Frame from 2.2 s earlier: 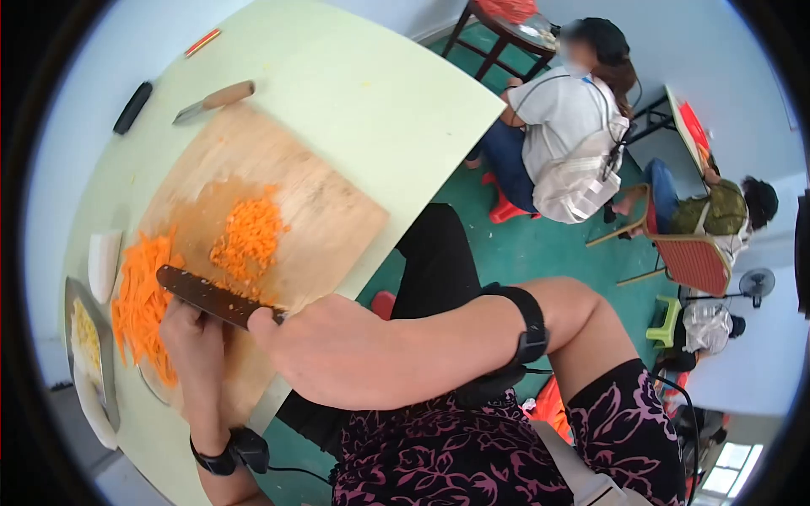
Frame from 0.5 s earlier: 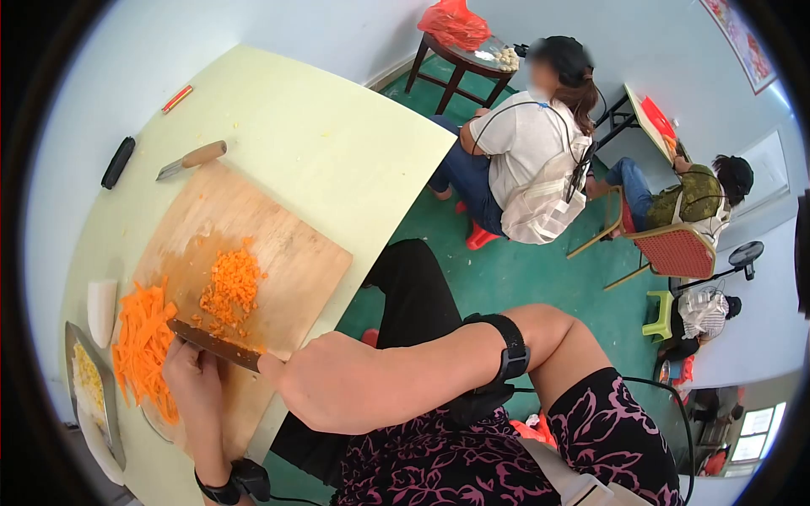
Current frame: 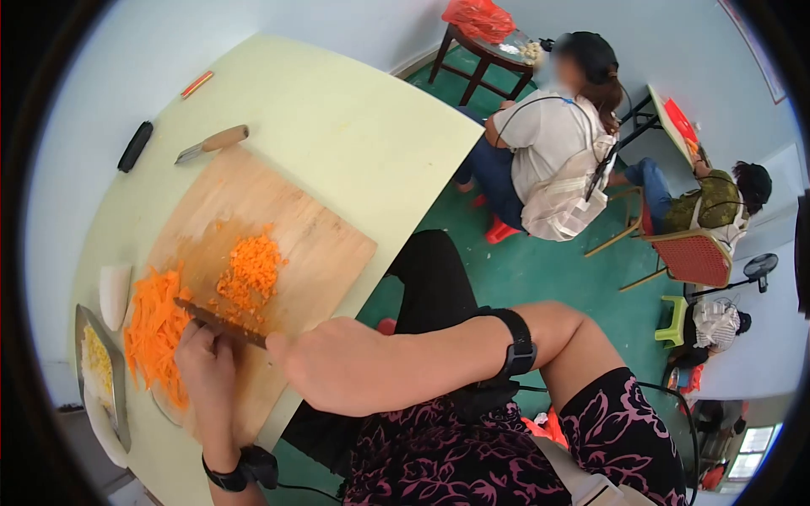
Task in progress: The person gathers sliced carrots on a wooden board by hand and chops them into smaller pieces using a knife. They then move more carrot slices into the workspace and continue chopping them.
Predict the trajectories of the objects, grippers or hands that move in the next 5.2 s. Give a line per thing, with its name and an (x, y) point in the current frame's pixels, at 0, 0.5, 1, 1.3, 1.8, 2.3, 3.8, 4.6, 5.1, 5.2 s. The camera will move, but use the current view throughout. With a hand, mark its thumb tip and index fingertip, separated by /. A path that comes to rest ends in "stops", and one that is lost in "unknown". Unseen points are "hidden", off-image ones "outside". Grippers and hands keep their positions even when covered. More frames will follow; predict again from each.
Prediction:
large black kitchen knife: (228, 326) (237, 336) (246, 337) (237, 323) (242, 336) (237, 338) (232, 351) (240, 352) (232, 331) (230, 326)
few thin carrot strips: hidden (234, 326) (232, 326) (231, 327) (229, 328) hidden hidden hidden (225, 339) (223, 344)
left hand: (217, 342)/(218, 333) (227, 335)/(226, 328) (227, 335)/(227, 326) (225, 333)/(225, 326) (223, 340)/(222, 330) (224, 337)/(222, 329) (230, 343)/(227, 333) (234, 344)/(229, 333) (226, 351)/(218, 343) (221, 361)/(213, 353)
right hand: (306, 374)/(303, 356) (312, 381)/(307, 352) (326, 381)/(323, 360) (297, 352)/(305, 336) (321, 371)/(310, 352) (309, 363)/(312, 344) (277, 377)/(299, 361) (300, 378)/(311, 361) (291, 337)/(302, 325) (295, 333)/(306, 320)

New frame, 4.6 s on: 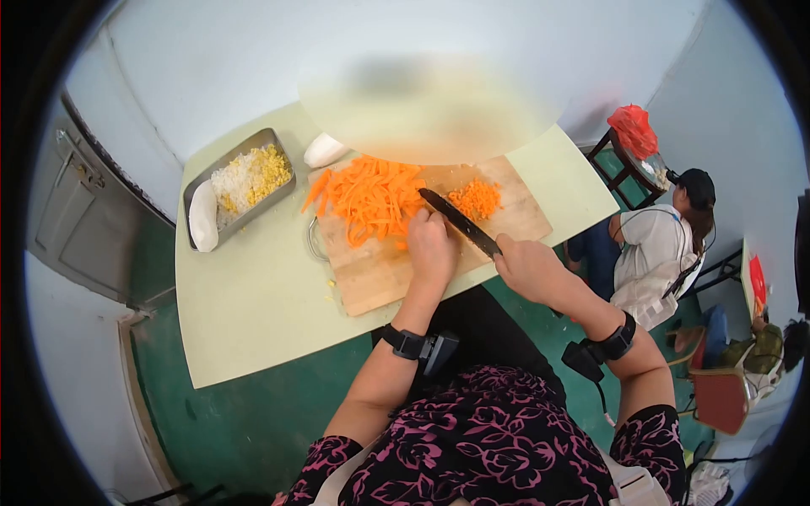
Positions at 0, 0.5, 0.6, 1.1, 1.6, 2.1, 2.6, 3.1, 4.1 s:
large black kitchen knife: (466, 226) (471, 212) (471, 209) (482, 218) (474, 220) (478, 226) (478, 224) (502, 184) (506, 180)
left hand: (442, 229)/(444, 221) (439, 227)/(438, 219) (430, 230)/(429, 222) (439, 227)/(439, 224) (440, 226)/(441, 223) (441, 230)/(441, 226) (440, 232)/(444, 225) (442, 228)/(442, 222) (430, 235)/(428, 233)
right hand: (499, 260)/(508, 256) (511, 234)/(515, 235) (513, 234)/(518, 233) (529, 236)/(536, 232) (521, 239)/(528, 234) (531, 240)/(537, 233) (531, 235)/(536, 228) (540, 207)/(545, 211) (537, 210)/(537, 218)

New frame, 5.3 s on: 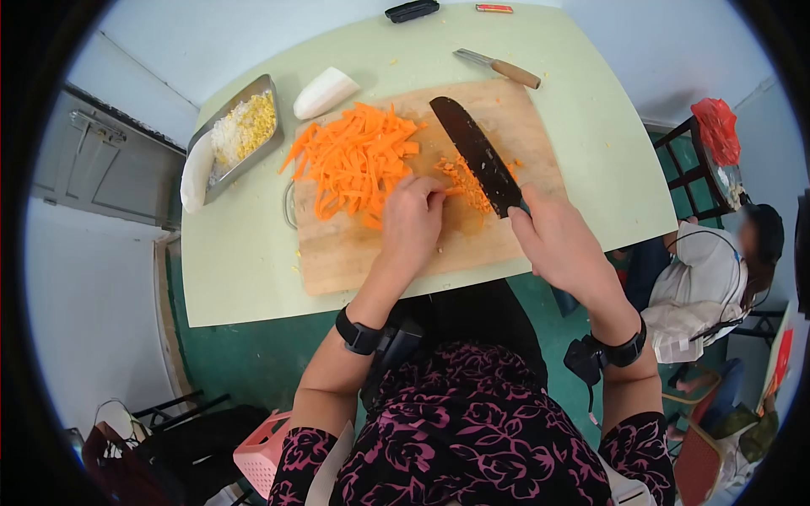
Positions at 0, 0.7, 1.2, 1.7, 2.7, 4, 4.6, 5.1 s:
large black kitchen knife: (483, 162) (479, 177) (506, 162) stops
left hand: (438, 193)/(436, 188) (421, 209)/(420, 201) (443, 189)/(439, 185) (426, 192)/(423, 193) (441, 202)/(438, 196) (376, 232)/(372, 228) (430, 213)/(430, 209) (390, 137)/(394, 118)
right hand: (517, 211)/(526, 215) (510, 231)/(521, 235) (529, 220)/(528, 228) (532, 209)/(528, 218) (529, 212)/(524, 213) stops

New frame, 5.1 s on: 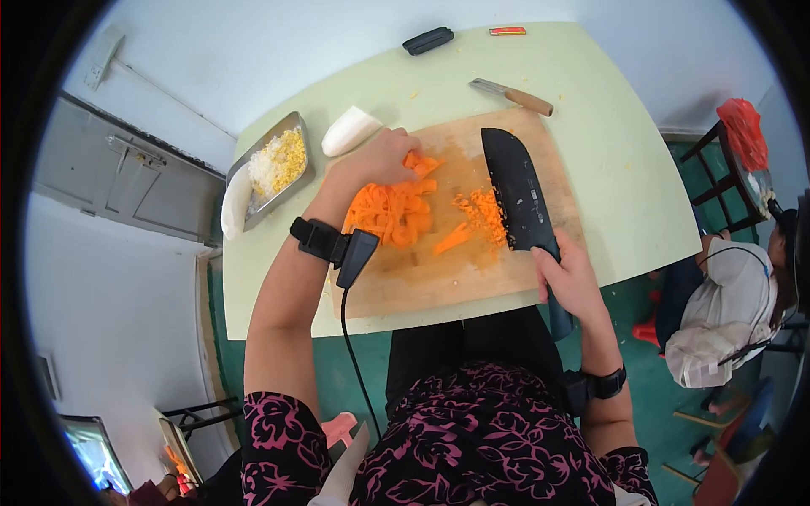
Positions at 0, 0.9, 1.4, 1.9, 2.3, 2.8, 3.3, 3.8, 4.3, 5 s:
small bundle of carrot strips: (453, 238) (453, 238) (453, 238) (453, 238) (456, 239) (449, 242) (435, 249) (420, 256) stops
handful of carrot slices: (414, 159) (402, 155) (369, 144) (454, 226) (455, 230) (448, 235) hidden hidden hidden hidden
left hand: (410, 174)/(413, 155) (398, 162)/(405, 152) (365, 143)/(375, 132) (452, 240)/(452, 225) (450, 234)/(448, 224) (434, 230)/(432, 224) (442, 236)/(434, 237) (481, 178)/(477, 171) (157, 271)/(153, 263) (219, 358)/(218, 359)

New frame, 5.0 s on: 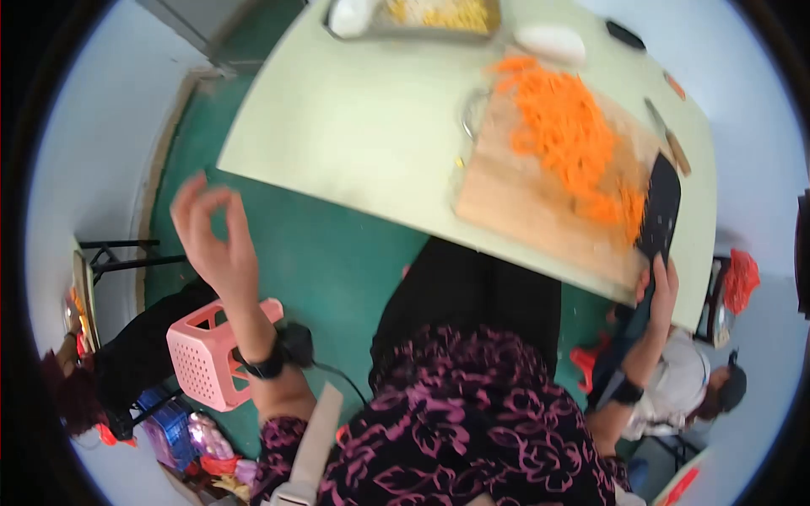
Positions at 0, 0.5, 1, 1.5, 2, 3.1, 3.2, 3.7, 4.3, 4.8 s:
large black kitchen knife: (659, 215) (657, 216) (648, 226) (683, 225) (648, 224) (639, 216) (637, 218) (620, 226) (621, 228) (638, 226)
small bundle of carrot strips: (600, 209) (600, 209) (600, 209) (617, 207) (617, 209) (617, 210) (615, 209) hidden hidden (621, 214)
left hand: (227, 192)/(224, 192) (293, 175)/(290, 169) (369, 209)/(366, 200) (598, 215)/(614, 196) (606, 215)/(616, 199) (607, 213)/(617, 201) (607, 211)/(616, 200) (598, 216)/(608, 211) (602, 214)/(613, 209) (615, 219)/(625, 204)
right hand: (660, 252)/(652, 260) (655, 245)/(648, 251) (647, 239)/(639, 237) (668, 268)/(665, 252) (644, 293)/(654, 270) (642, 281)/(646, 271) (643, 289)/(648, 276) (628, 301)/(635, 279) (632, 305)/(638, 292) (643, 296)/(650, 292)

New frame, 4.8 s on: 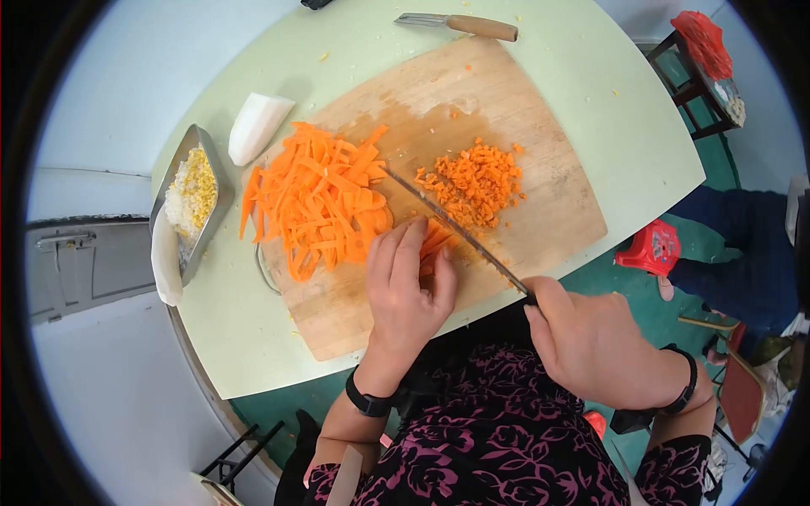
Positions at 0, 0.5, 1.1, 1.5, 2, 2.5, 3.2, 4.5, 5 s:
large black kitchen knife: (463, 234) (456, 261) (459, 261) (455, 228) (459, 261) (485, 218) (464, 259) (459, 263) (448, 241)
small bundle of carrot strips: (434, 239) (435, 231) (435, 235) (435, 237) (435, 235) (435, 245) (438, 256) hidden hidden
left hand: (437, 247)/(426, 226) (429, 259)/(429, 245) (427, 261)/(431, 242) (434, 251)/(433, 238) (427, 257)/(429, 243) (419, 242)/(421, 231) (422, 247)/(418, 234) (424, 258)/(421, 244) (425, 248)/(423, 237)
right hand: (534, 320)/(544, 305) (542, 345)/(537, 302) (539, 338)/(531, 300) (533, 313)/(533, 289) (536, 340)/(536, 305) (554, 316)/(561, 291) (531, 336)/(540, 318) (536, 343)/(534, 308) (523, 314)/(528, 304)

